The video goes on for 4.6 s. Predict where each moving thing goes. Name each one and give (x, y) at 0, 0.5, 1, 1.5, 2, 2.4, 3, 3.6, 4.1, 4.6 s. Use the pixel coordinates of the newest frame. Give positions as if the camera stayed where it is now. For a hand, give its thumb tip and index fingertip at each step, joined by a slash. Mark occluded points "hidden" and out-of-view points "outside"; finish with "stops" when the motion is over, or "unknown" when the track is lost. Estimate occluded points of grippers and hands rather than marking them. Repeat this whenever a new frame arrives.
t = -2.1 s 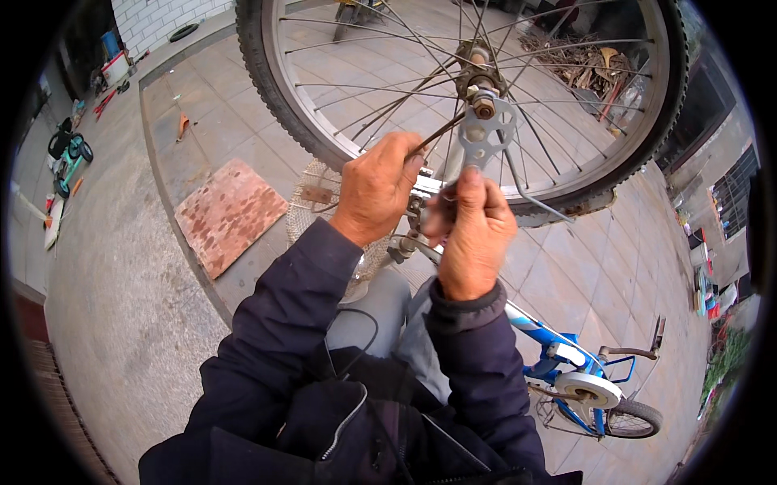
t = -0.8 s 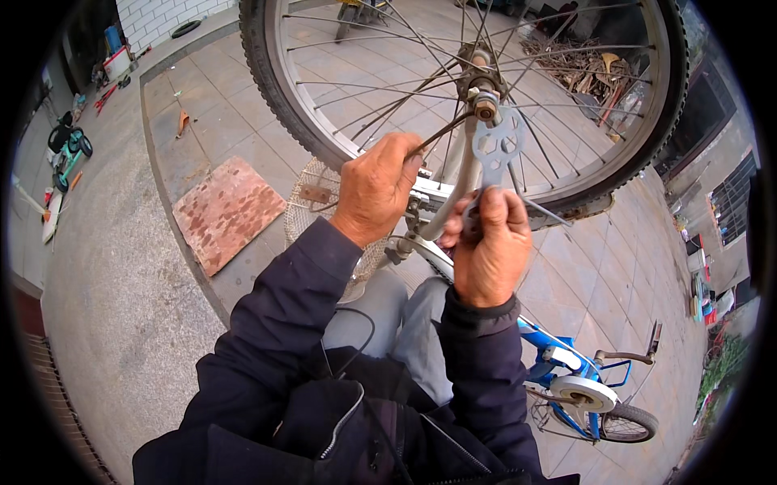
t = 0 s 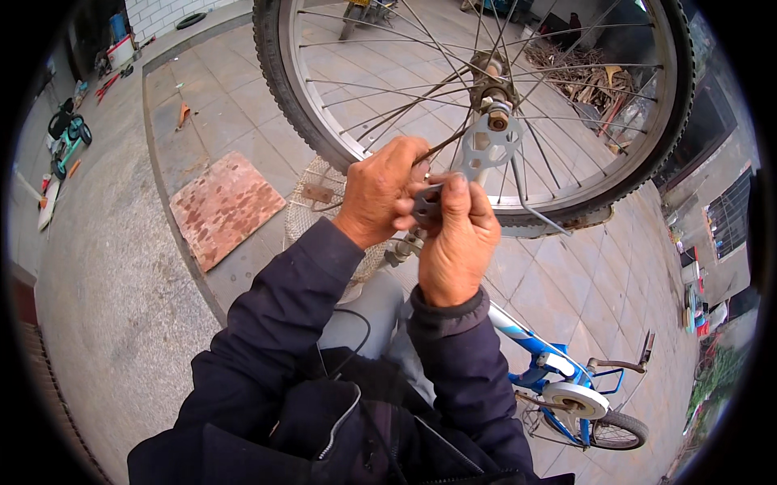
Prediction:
flat metal multi-hole wrench: (472, 167) (545, 162) (524, 221) (518, 251) (499, 268) (503, 275) (511, 276) (504, 281) (589, 203) (573, 138)
left hand: (422, 171)/(424, 152) (421, 161)/(425, 148) (433, 168)/(426, 146) (488, 134)/(464, 116) (476, 121)/(474, 110) (439, 122)/(434, 97) (455, 158)/(430, 123) (483, 152)/(451, 108) (490, 151)/(457, 106) (492, 148)/(459, 109)
right hand: (459, 182)/(436, 181) (561, 174)/(560, 172) (536, 229)/(529, 231) (528, 260)/(519, 265) (509, 275)/(502, 278) (513, 279)/(505, 281) (521, 283)/(513, 285) (514, 288)/(508, 290) (597, 219)/(593, 213) (591, 149)/(588, 144)

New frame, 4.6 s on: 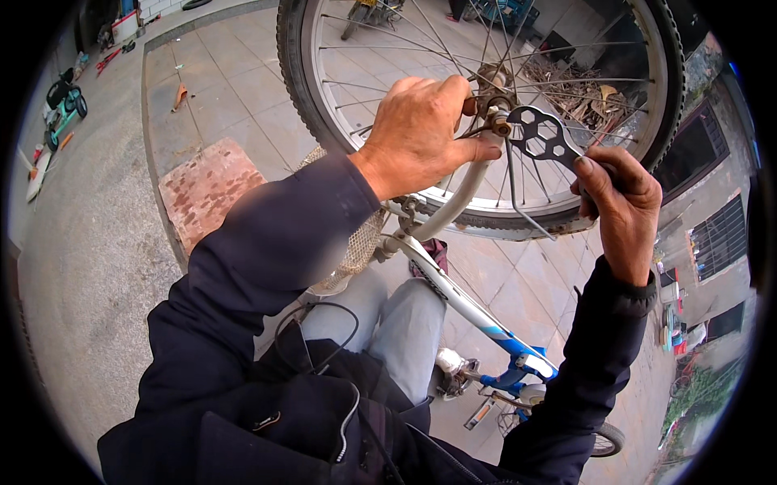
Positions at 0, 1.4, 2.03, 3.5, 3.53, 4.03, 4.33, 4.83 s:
flat metal multi-hole wrench: (567, 152) (458, 163) (423, 122) (517, 168) (510, 172) (472, 174) (451, 162) (432, 140)
left hand: (493, 155)/(467, 116) (417, 206)/(403, 178) (365, 111)/(377, 123) (545, 223)/(558, 207) (537, 227)/(548, 212) (429, 226)/(434, 202) (417, 200)/(417, 195) (382, 148)/(387, 169)
right hand: (583, 163)/(579, 158) (432, 175)/(415, 195) (420, 206)/(417, 197) (569, 217)/(569, 191) (560, 222)/(560, 196) (459, 222)/(462, 195) (426, 208)/(429, 185) (413, 231)/(414, 219)

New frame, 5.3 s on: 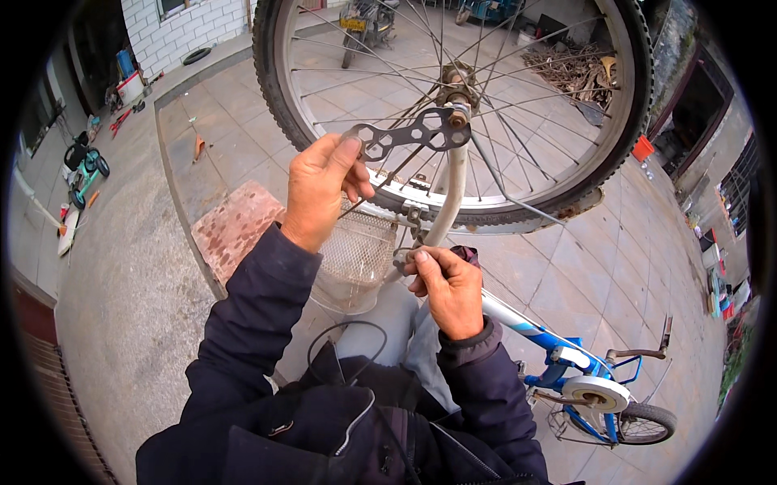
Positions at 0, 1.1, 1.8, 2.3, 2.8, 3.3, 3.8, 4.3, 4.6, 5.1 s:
flat metal multi-hole wrench: (404, 136) (411, 144) (448, 239) (509, 243) (458, 178) (479, 169) (526, 130) (514, 100) (518, 141) (448, 168)
rusty axle nut: (458, 119) (461, 119) (457, 119) (457, 119) (457, 119) (466, 119) (471, 122) (459, 120) (463, 120) (474, 119)
left hand: (354, 140)/(365, 157) (366, 156)/(378, 165) (401, 241)/(410, 249) (412, 210)/(416, 213) (401, 209)/(405, 213) (393, 211)/(396, 217) (382, 211)/(386, 216) (393, 214)/(396, 220) (397, 219)/(400, 224) (415, 222)/(422, 225)
right hand: (422, 256)/(413, 256) (429, 265)/(419, 267) (434, 270)/(436, 238) (497, 249)/(483, 251) (448, 193)/(439, 208) (475, 184)/(469, 199) (549, 127)/(553, 145) (544, 71)/(550, 81) (542, 146)/(546, 160) (438, 194)/(428, 209)

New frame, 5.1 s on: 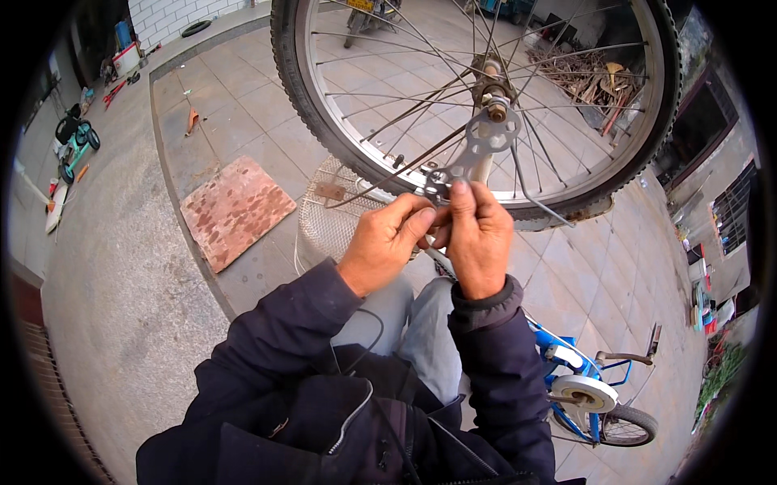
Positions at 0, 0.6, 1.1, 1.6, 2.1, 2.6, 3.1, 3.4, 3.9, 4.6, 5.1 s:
flat metal multi-hole wrench: (469, 159) (433, 143) (418, 107) (461, 53) (576, 67) (555, 99) (522, 155) (488, 162) (494, 158) (503, 157) (480, 159)
rusty axle nut: (497, 112) (475, 109) (478, 110) (486, 111) (487, 112) (488, 112) (489, 113) (488, 110) (516, 112) (528, 107) (508, 110)
left hand: (430, 211)/(434, 215) (394, 169)/(407, 171) (364, 97)/(367, 104) outside (613, 46)/(605, 26) (593, 53)/(583, 13) (450, 136)/(452, 114) (434, 162)/(435, 136) (467, 201)/(452, 164) (486, 196)/(463, 181) (458, 182)/(449, 165)
right hand: (457, 184)/(444, 199) (441, 184)/(445, 180) (490, 216)/(492, 214) (485, 223)/(482, 220) (608, 136)/(595, 117) (597, 68)/(592, 62) (557, 174)/(544, 187) (489, 195)/(479, 203) (496, 196)/(480, 199) (493, 216)/(497, 191) (480, 221)/(483, 198)

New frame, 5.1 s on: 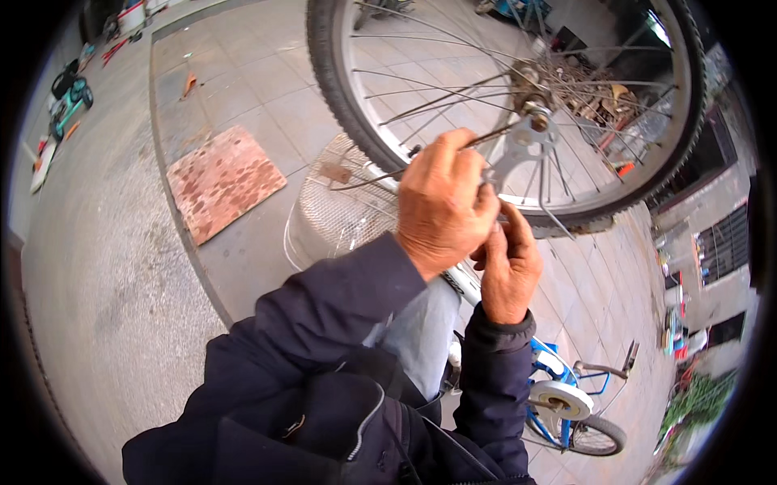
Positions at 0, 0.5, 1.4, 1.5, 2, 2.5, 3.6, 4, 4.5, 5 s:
flat metal multi-hole wrench: (505, 165) (475, 139) (516, 212) (535, 211) (570, 179) (581, 151) (498, 162) (538, 183) (574, 174) (588, 130)
left hand: (482, 184)/(478, 166) (437, 146)/(437, 125) (490, 239)/(486, 235) (496, 245)/(493, 247) (453, 165)/(450, 153) (456, 173)/(447, 151) (452, 179)/(447, 147) (448, 177)/(441, 151) stops
right hand: (494, 224)/(499, 202) (503, 233)/(500, 220) (520, 225)/(503, 218) (539, 220)/(520, 217) (579, 196)/(579, 180) (592, 163)/(590, 158) (481, 169)/(461, 178) (530, 198)/(523, 198) (579, 193)/(581, 183) (613, 134)/(609, 120)

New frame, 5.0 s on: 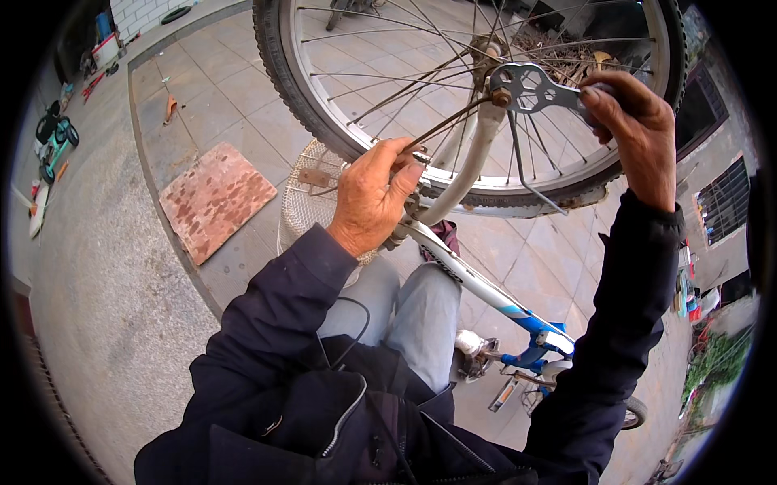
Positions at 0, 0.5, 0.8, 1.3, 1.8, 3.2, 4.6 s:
flat metal multi-hole wrench: (561, 96) (551, 126) (520, 143) (487, 149) (551, 146) (533, 140) (514, 157)
right hand: (588, 97)/(583, 82) (569, 129)/(566, 138) (527, 160)/(519, 179) (482, 167)/(466, 180) (560, 164)/(554, 176) (540, 151)/(537, 166) (523, 180)/(510, 188)

